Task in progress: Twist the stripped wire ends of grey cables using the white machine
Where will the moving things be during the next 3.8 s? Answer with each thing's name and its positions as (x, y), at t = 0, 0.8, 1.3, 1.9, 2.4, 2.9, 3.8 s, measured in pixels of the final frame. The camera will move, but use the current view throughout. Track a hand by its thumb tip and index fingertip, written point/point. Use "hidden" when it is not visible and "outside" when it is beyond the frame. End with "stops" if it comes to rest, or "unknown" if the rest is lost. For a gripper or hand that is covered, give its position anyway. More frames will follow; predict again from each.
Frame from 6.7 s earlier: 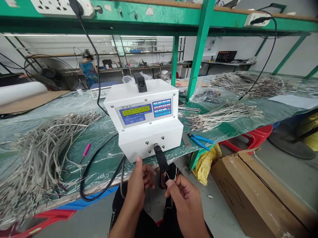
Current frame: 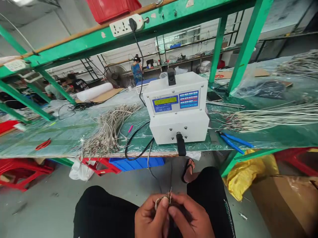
grey cable with stripped wire ends: (168, 202) (167, 191) (172, 186) (181, 186) (180, 166) (178, 168) (179, 171)
right hand: (170, 207)/(165, 201) (160, 194)/(167, 198) (167, 183)/(170, 193) (187, 173)/(186, 189) (181, 157)/(180, 167) (183, 154)/(183, 166) (181, 160)/(182, 172)

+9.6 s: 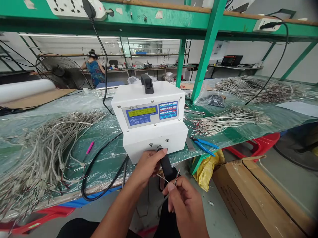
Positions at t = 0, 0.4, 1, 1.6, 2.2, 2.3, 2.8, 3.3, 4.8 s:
grey cable with stripped wire ends: (170, 189) (168, 189) (169, 191) (184, 228) (183, 231) (182, 230) (181, 218) (177, 219) (170, 187)
left hand: (167, 149)/(157, 163) (167, 150)/(157, 161) (146, 175)/(158, 197) (162, 188)/(172, 203) (170, 210)/(175, 204) (173, 209)/(175, 207) (167, 204)/(168, 211) (166, 210)/(171, 219) (167, 148)/(158, 162)
right hand: (170, 182)/(168, 196) (172, 175)/(171, 189) (169, 181)/(168, 191) (184, 218)/(183, 234) (184, 229)/(176, 233) (182, 227)/(176, 231) (179, 219)/(177, 217) (180, 212)/(177, 211) (170, 179)/(171, 180)

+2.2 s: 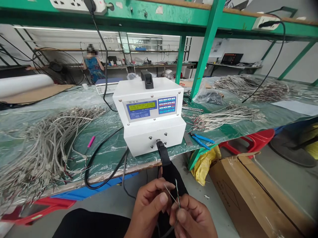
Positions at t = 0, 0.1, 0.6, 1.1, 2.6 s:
grey cable with stripped wire ends: (178, 210) (177, 210) (177, 200) (174, 201) (167, 176)
left hand: (167, 192)/(172, 189) (169, 191)/(171, 191) (164, 188)/(166, 195) (163, 194)/(168, 202) (165, 141)/(156, 154)
right hand: (179, 209)/(173, 214) (178, 207)/(172, 212) (175, 201)/(173, 200) (176, 195)/(173, 195) (168, 168)/(168, 170)

